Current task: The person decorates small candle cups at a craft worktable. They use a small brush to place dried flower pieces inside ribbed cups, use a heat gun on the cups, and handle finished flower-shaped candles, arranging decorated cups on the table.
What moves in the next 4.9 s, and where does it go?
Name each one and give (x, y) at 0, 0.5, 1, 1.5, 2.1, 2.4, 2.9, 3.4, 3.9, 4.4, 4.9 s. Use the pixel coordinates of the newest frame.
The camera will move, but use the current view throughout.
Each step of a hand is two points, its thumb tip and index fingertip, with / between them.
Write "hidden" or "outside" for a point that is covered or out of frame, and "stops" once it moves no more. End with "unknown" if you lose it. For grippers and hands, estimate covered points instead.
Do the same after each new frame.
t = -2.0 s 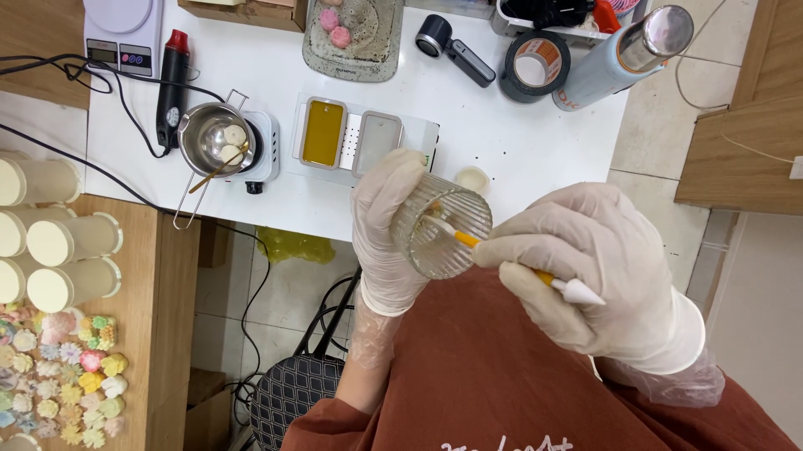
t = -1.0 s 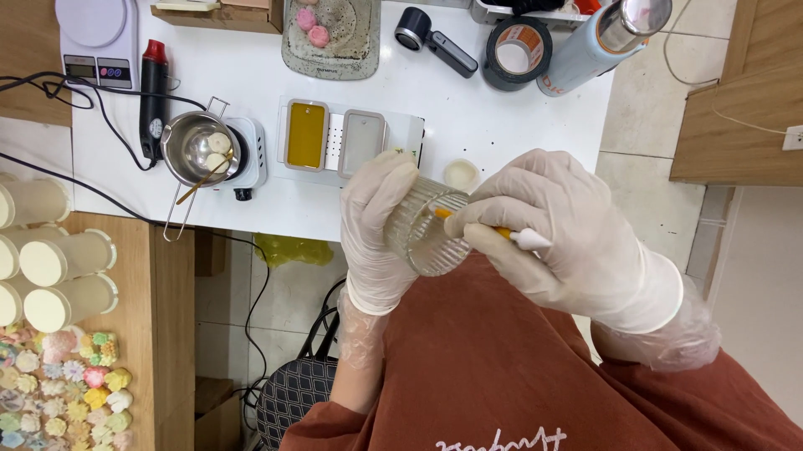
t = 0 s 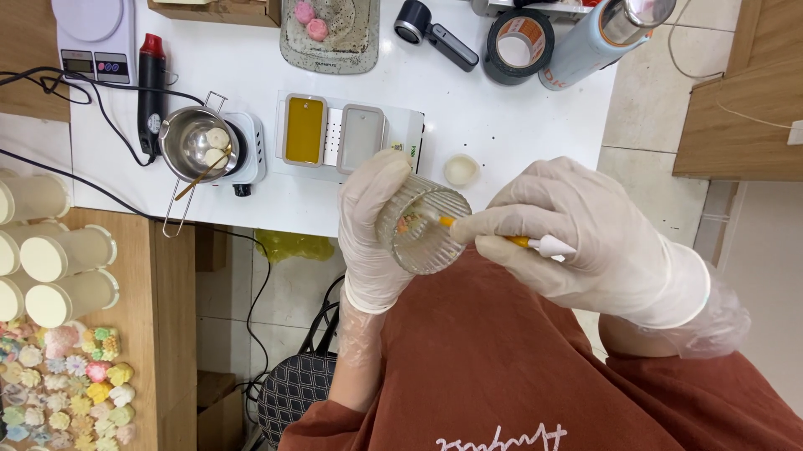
ribbed clear glass cup: (423, 225) (417, 230) (419, 230) (434, 202) (433, 190) (439, 184) (452, 186) (460, 179) (462, 172) (462, 184) (454, 195)
yellow-handled silicone brush with white tips: (489, 233) (502, 246) (485, 238) (484, 193) (481, 185) (485, 175) (501, 176) (505, 169) (506, 165) (514, 169) (517, 174)
left hand: (454, 221)/(400, 170) (448, 222)/(395, 175) (449, 223)/(395, 171) (443, 194)/(425, 152) (462, 211)/(423, 163) (466, 205)/(437, 175) (470, 207)/(431, 172) (480, 196)/(437, 165) (482, 190)/(443, 171) (479, 201)/(441, 171) (473, 212)/(444, 184)
right hand: (484, 240)/(466, 220) (500, 266)/(479, 256) (487, 263)/(456, 234) (489, 208)/(469, 205) (483, 195)/(479, 192) (495, 172)/(481, 174) (507, 173)/(491, 177) (511, 163)/(496, 169) (515, 158)/(498, 165) (523, 161)/(504, 169) (533, 166)/(512, 174)

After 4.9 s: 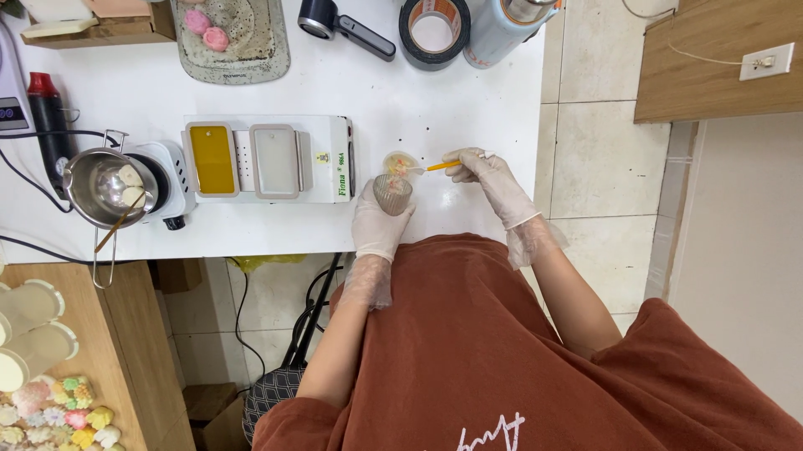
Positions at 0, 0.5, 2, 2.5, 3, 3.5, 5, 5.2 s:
ribbed clear glass cup: (393, 193) (378, 220) (359, 224) (361, 227) (361, 224) (358, 227) (344, 223) (335, 225)
yellow-handled silicone brush with white tips: (449, 164) (428, 169) (420, 165) (420, 171) (420, 171) (421, 166) (359, 229) (348, 219)
left hand: (415, 207)/(382, 183) (398, 230)/(362, 201) (382, 231)/(346, 204) (383, 231)/(359, 207) (382, 230)/(350, 204) (379, 229)/(354, 206) (370, 227)/(344, 204) (362, 229)/(325, 207)
right hand: (463, 154)/(445, 164) (434, 164)/(424, 169) (424, 166)/(419, 164) (416, 172)/(414, 170) (412, 176)/(414, 171) (415, 173)/(418, 171) (382, 260)/(372, 208) (398, 207)/(390, 184)

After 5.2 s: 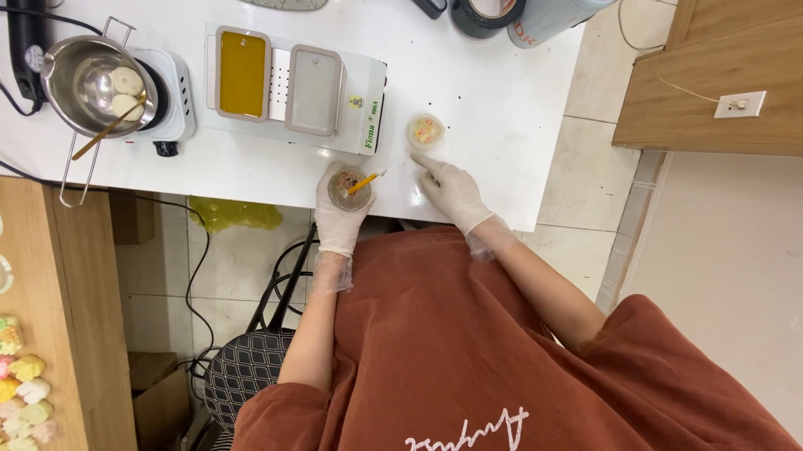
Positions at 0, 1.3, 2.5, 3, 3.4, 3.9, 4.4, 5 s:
ribbed clear glass cup: (349, 188) (353, 190) (411, 215) (440, 213) (450, 206) (445, 199) (443, 201) (446, 208)
yellow-handled silicone brush with white tips: (364, 183) (368, 185) (437, 200) (485, 216) (505, 217) (498, 201) (491, 193) (484, 206)
left hand: (376, 196)/(341, 167) (377, 194)/(341, 167) (411, 240)/(409, 175) (442, 243)/(455, 162) (466, 230)/(471, 151) (458, 205)/(439, 148) (470, 216)/(439, 152) (476, 222)/(445, 157)
right hand: (420, 178)/(414, 153) (423, 185)/(423, 187) (453, 202)/(453, 195) (504, 230)/(512, 215) (510, 242)/(523, 219) (503, 208)/(504, 197) (488, 208)/(492, 195) (484, 217)/(490, 207)

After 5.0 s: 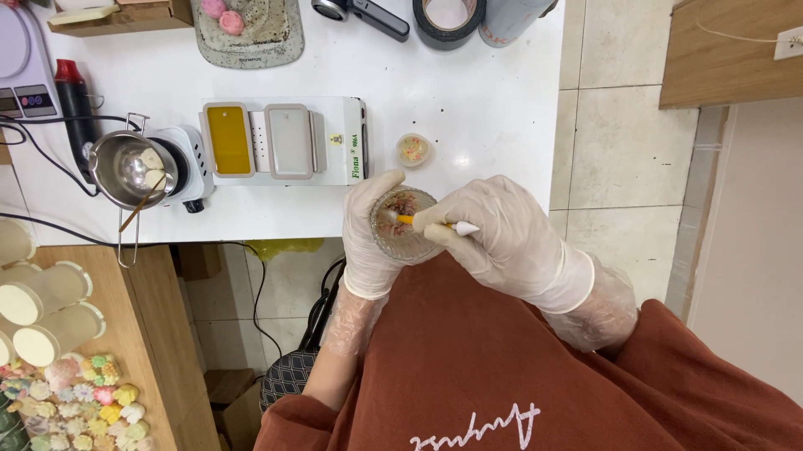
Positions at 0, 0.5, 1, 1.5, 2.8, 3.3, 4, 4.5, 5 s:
ribbed clear glass cup: (406, 224) (401, 225) (397, 224) (396, 227) (399, 226) (407, 210) (405, 197) (396, 184) (397, 182)
yellow-handled silicone brush with white tips: (424, 223) (411, 229) (405, 227) (397, 224) (402, 220) (439, 203) (456, 180) (446, 172) (422, 198)
left hand: (445, 231)/(392, 179) (440, 231)/(385, 178) (434, 228)/(380, 178) (437, 237)/(376, 179) (436, 234)/(379, 190) (430, 218)/(395, 180) (435, 209)/(393, 171) (424, 193)/(391, 165) (424, 193)/(383, 169)
right hand: (428, 233)/(428, 224) (419, 234)/(422, 224) (411, 227)/(416, 218) (408, 220)/(409, 213) (414, 212)/(413, 208) (452, 197)/(450, 199) (473, 179)/(464, 177) (477, 167)/(462, 168) (455, 213)/(431, 205)

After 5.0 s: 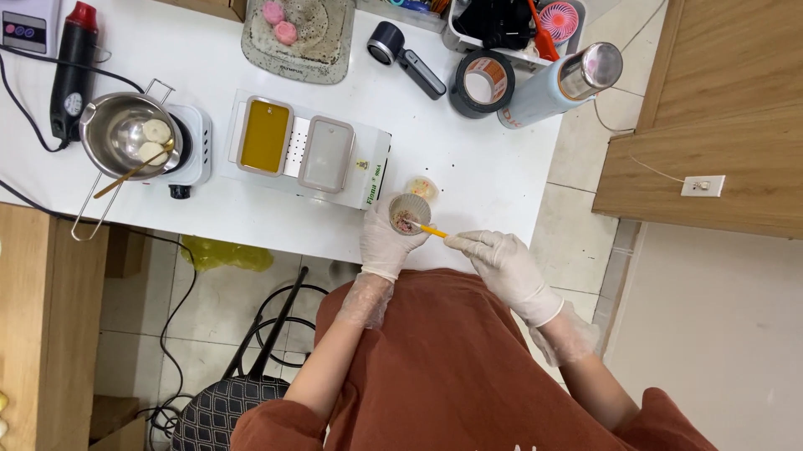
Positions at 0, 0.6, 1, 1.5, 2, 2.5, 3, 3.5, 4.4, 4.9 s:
ribbed clear glass cup: (409, 214) (415, 213) (408, 216) (402, 214) (408, 216) (414, 219) (433, 219) (462, 192) (449, 179) (445, 177)
yellow-handled silicone brush with white tips: (444, 234) (461, 237) (458, 231) (427, 163) (366, 153) (365, 163) (365, 163) (365, 163) (365, 163) hidden
left hand: (433, 230)/(398, 199) (438, 230)/(411, 202) (432, 230)/(404, 201) (424, 227)/(394, 196) (405, 214)/(399, 192) (424, 239)/(399, 183) (446, 241)/(422, 191) (434, 206)/(410, 167) (448, 197)/(432, 152) (448, 195)/(435, 151)
right hand: (467, 254)/(448, 242) (491, 256)/(464, 244) (474, 245)/(464, 229) (436, 192)/(430, 178) (360, 201)/(363, 167) (443, 205)/(450, 176) (417, 248)/(444, 188) (452, 215)/(469, 172) (455, 204)/(453, 164) (455, 200)/(453, 159)

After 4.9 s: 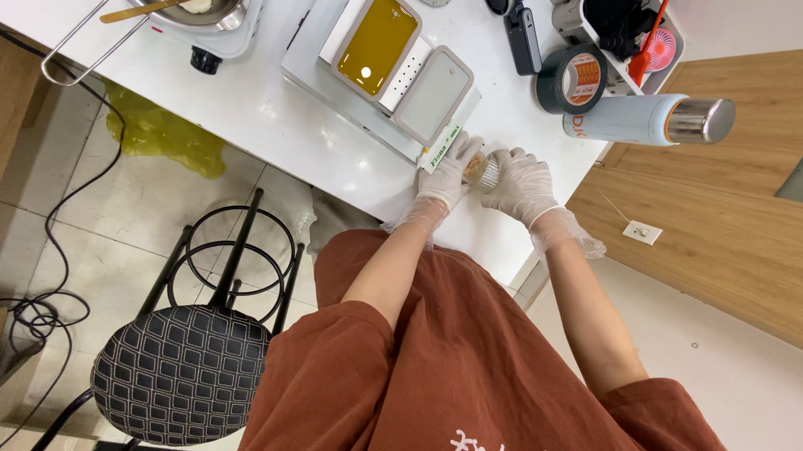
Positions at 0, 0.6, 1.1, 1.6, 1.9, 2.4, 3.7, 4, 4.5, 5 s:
ribbed clear glass cup: (486, 172) (485, 167) (481, 168) (483, 170) (484, 169) (479, 168) (483, 173) (485, 168) (486, 175) (500, 199)
right hand: (487, 199)/(500, 156) (488, 199)/(498, 160) (484, 197)/(497, 158) (485, 200)/(496, 158) (484, 198)/(494, 156) (485, 200)/(493, 157) (492, 201)/(494, 157) (492, 200)/(495, 154) (491, 206)/(495, 159) (480, 216)/(506, 179)

